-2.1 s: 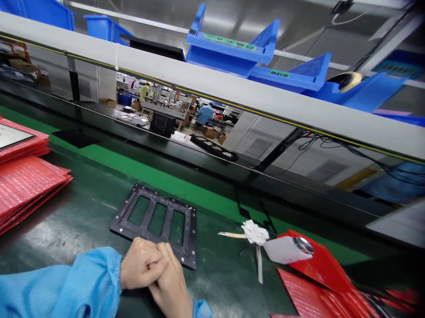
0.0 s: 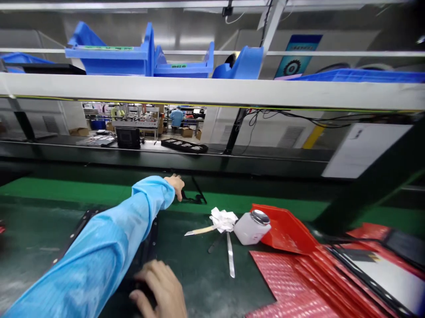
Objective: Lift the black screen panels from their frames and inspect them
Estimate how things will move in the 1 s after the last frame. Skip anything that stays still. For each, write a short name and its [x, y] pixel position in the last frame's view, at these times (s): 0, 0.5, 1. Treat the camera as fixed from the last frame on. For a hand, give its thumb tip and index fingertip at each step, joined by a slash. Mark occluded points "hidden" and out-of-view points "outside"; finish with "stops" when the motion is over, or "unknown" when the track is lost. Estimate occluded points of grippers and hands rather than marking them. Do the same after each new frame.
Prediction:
thin black bezel frame: [189, 188] [100, 186] outside
left hand: [182, 192]/[181, 187] [88, 206]/[102, 190] [37, 265]/[55, 272]
right hand: [134, 292]/[135, 281] [133, 295]/[123, 281] [179, 267]/[178, 259]

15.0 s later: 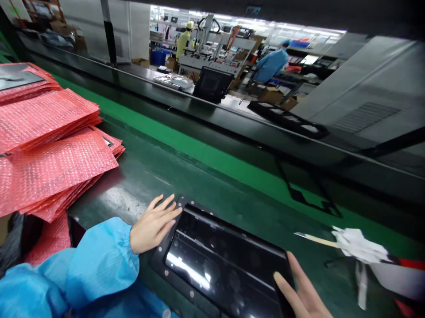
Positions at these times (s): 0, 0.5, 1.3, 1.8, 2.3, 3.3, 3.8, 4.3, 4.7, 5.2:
black screen panel: [229, 262] [229, 271] [224, 272] [216, 264] [210, 258] [206, 271] [196, 272] [210, 272] [208, 274] [213, 283]
black slotted fixture tray: [226, 267] [225, 276] [223, 276] [216, 270] [210, 258] [206, 273] [197, 272] [210, 276] [208, 279] [213, 290]
left hand: [171, 221]/[184, 209] [171, 225]/[184, 217] [171, 256]/[188, 223] [183, 223]/[190, 208] [180, 230]/[193, 212] [159, 259]/[174, 230] unknown

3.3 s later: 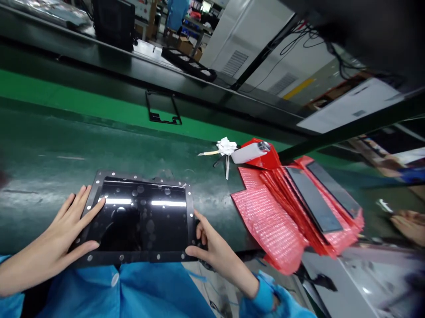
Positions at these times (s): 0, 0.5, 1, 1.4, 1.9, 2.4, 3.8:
black screen panel: [141, 216] [138, 226] [141, 217] [141, 223] [142, 231] [141, 236] [140, 235]
black slotted fixture tray: [139, 219] [138, 228] [137, 222] [135, 214] [148, 216] [150, 220] [121, 184]
right hand: [189, 246]/[194, 210] [195, 249]/[196, 202] [191, 234]/[199, 207] [194, 232]/[195, 210] [192, 229]/[193, 208] [188, 211]/[188, 195] [170, 182]/[162, 175]

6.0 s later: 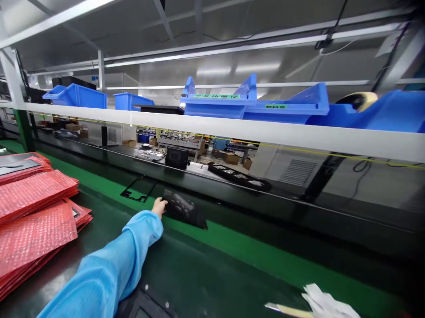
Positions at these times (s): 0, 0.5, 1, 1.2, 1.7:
black screen panel: [184, 208] [172, 211] stops
thin black bezel frame: [139, 189] [136, 185] [154, 186] [184, 221] outside
left hand: [170, 196]/[169, 196] [145, 193]/[141, 190] [155, 198]/[150, 195] [153, 254]/[154, 235] outside

